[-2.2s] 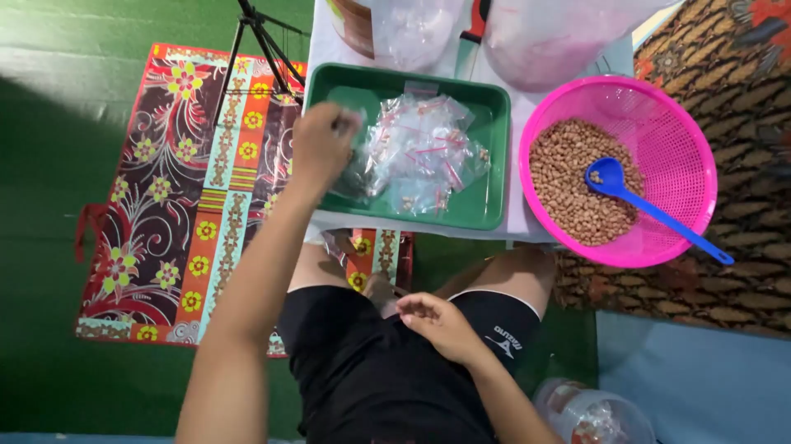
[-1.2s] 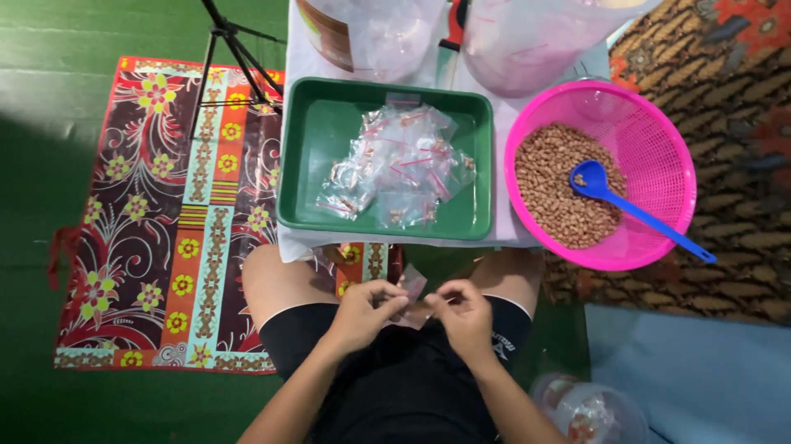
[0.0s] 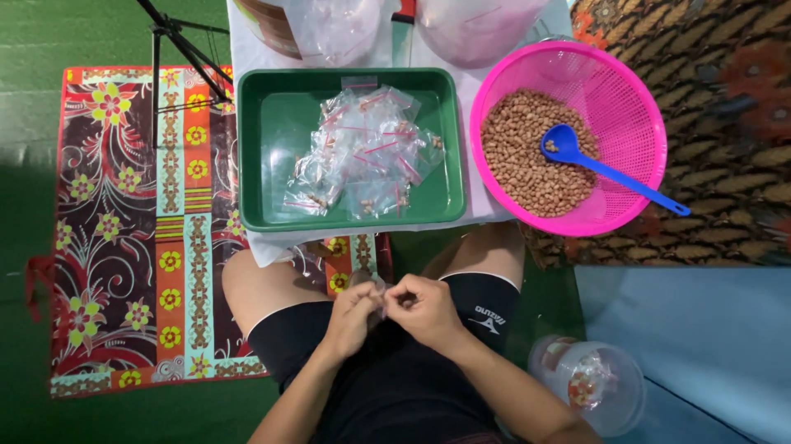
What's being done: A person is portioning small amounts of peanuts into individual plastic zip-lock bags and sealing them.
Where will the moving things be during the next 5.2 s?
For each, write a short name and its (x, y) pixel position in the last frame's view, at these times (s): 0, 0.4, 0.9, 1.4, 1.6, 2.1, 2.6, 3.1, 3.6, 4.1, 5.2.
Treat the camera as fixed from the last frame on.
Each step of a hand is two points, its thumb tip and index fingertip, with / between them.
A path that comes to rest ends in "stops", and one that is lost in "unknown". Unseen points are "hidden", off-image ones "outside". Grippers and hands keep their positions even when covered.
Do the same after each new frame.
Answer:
small zip-lock bag of peanuts: (378, 300) (376, 296) (392, 304) (489, 238) (586, 145) (548, 137) (550, 141) (550, 146) (567, 100) hidden hidden
left hand: (383, 297)/(381, 312) (369, 308)/(372, 296) (378, 307)/(373, 300) (381, 297)/(377, 291) (383, 304)/(381, 302) (372, 305)/(371, 305) (370, 304)/(369, 303) (368, 304)/(366, 304) (363, 305)/(362, 304) (360, 304)/(356, 301) (363, 135)/(363, 131)
right hand: (385, 296)/(391, 298) (381, 303)/(387, 310) (398, 293)/(384, 269) (541, 241)/(528, 258) (628, 160)/(623, 146) (578, 127)/(576, 114) (541, 150)/(555, 126) (558, 154)/(558, 144) (581, 97)/(594, 83) (641, 1)/(610, 17) (385, 327)/(378, 315)

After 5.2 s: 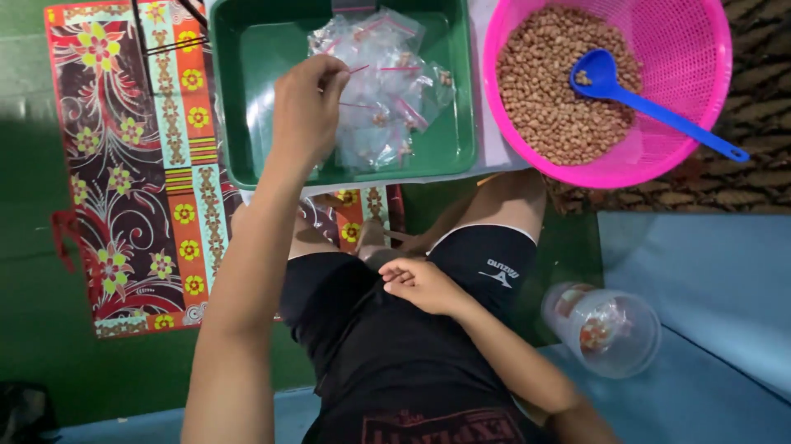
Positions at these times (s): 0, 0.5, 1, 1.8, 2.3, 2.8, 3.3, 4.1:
small zip-lock bag of peanuts: (351, 84) (377, 246) (381, 256) (378, 255) (379, 256) (386, 257) (391, 262) (401, 253)
left hand: (343, 80)/(343, 75) (377, 266)/(371, 263) (391, 276)/(382, 277) (394, 284)/(381, 278) (393, 281)/(383, 278) (385, 263)/(382, 273) (388, 272)/(385, 266) (383, 259)/(377, 255)
right hand: (391, 289)/(384, 276) (374, 271)/(381, 265) (381, 272)/(386, 266) (388, 271)/(386, 262) (396, 269)/(393, 262) (396, 259)/(397, 259) (395, 272)/(397, 273) (424, 243)/(424, 231)

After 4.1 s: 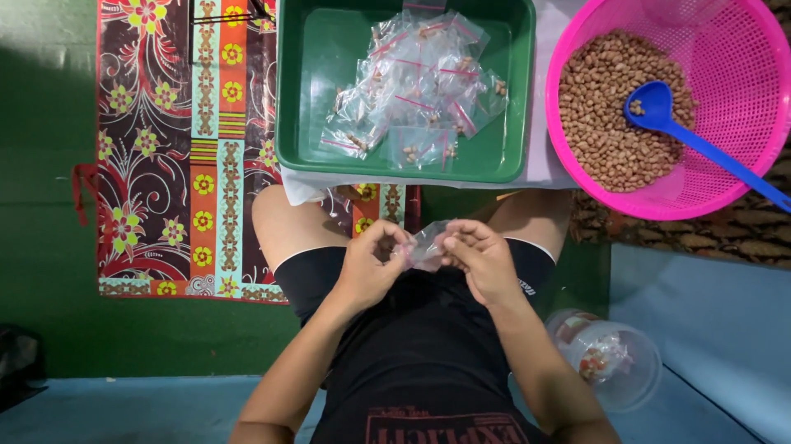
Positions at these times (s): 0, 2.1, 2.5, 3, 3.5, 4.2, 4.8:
small zip-lock bag of peanuts: hidden hidden (350, 126) (354, 113) (338, 143) (410, 252) (413, 238)
left hand: (410, 249)/(405, 244) (400, 250)/(398, 246) (366, 188)/(362, 182) (343, 132)/(353, 107) (340, 156)/(328, 158) (410, 250)/(411, 224) (405, 242)/(409, 240)

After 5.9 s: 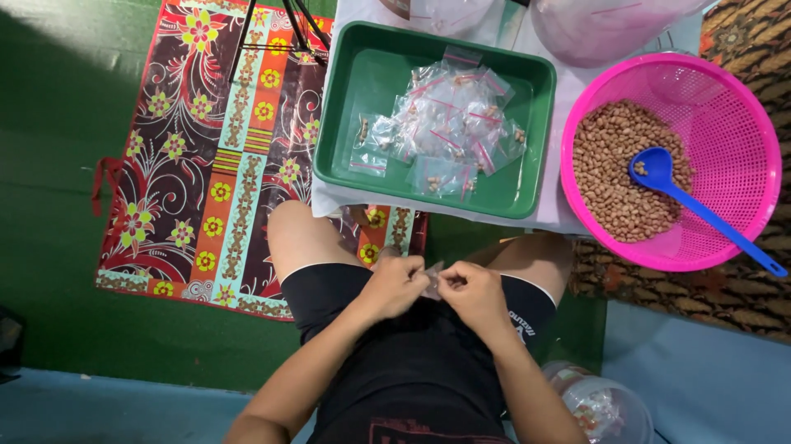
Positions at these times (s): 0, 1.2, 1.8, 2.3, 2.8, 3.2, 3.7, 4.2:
small zip-lock bag of peanuts: (431, 282) (606, 223) (656, 148) hidden hidden hidden hidden hidden
small zip-lock bag of peanuts: (370, 147) (370, 147) (370, 147) (370, 147) (370, 147) (369, 144) (402, 212) (421, 271)
left hand: (422, 274)/(417, 283) (423, 286)/(429, 268) (402, 297)/(412, 276) (399, 295)/(410, 275) (391, 200)/(390, 190) (378, 167)/(366, 155) (402, 211)/(402, 207) (417, 278)/(411, 254)
right hand: (441, 282)/(441, 280) (634, 239)/(634, 241) (682, 141)/(693, 128) unknown

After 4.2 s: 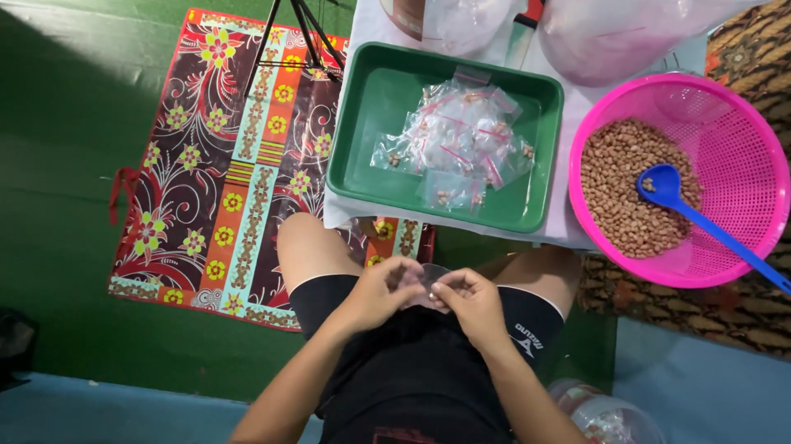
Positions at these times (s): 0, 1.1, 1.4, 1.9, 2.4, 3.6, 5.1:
small zip-lock bag of peanuts: (428, 287) (432, 288) (435, 291) (435, 292) (436, 294) (661, 168) hidden
left hand: (423, 294)/(418, 270) (431, 300)/(429, 300) (430, 292)/(424, 300) (427, 299)/(425, 288) (421, 292)/(421, 284) (415, 294)/(415, 288) (403, 166)/(410, 150)
right hand: (437, 287)/(439, 282) (438, 290)/(435, 292) (437, 296)/(442, 304) (436, 301)/(446, 309) (457, 288)/(448, 276) (710, 165)/(714, 148) (422, 321)/(419, 297)

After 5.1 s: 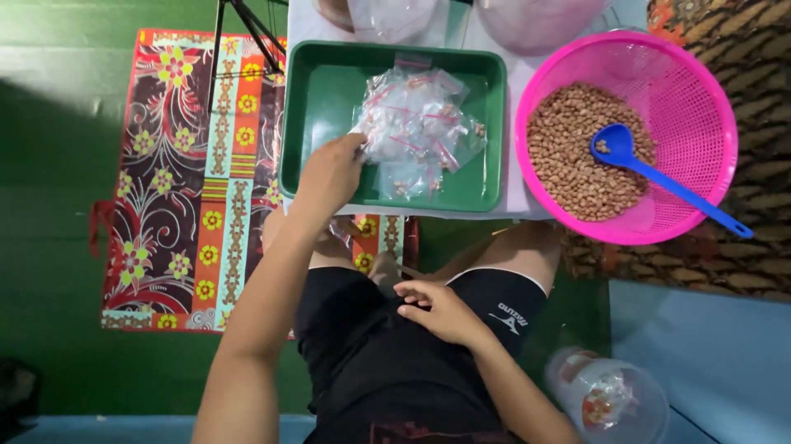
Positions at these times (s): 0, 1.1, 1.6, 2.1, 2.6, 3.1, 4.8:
small zip-lock bag of peanuts: (358, 141) (417, 269) (421, 279) (410, 281) (415, 281) (425, 276) hidden
left hand: (357, 161)/(363, 143) (418, 288)/(415, 280) (424, 294)/(419, 295) (405, 274)/(407, 287) (406, 284)/(401, 282) (411, 280)/(403, 275) outside
right hand: (401, 313)/(396, 289) (430, 284)/(443, 275) (428, 285)/(430, 280) (417, 279)/(419, 277) (422, 286)/(425, 274) (461, 269)/(461, 260) (603, 15)/outside

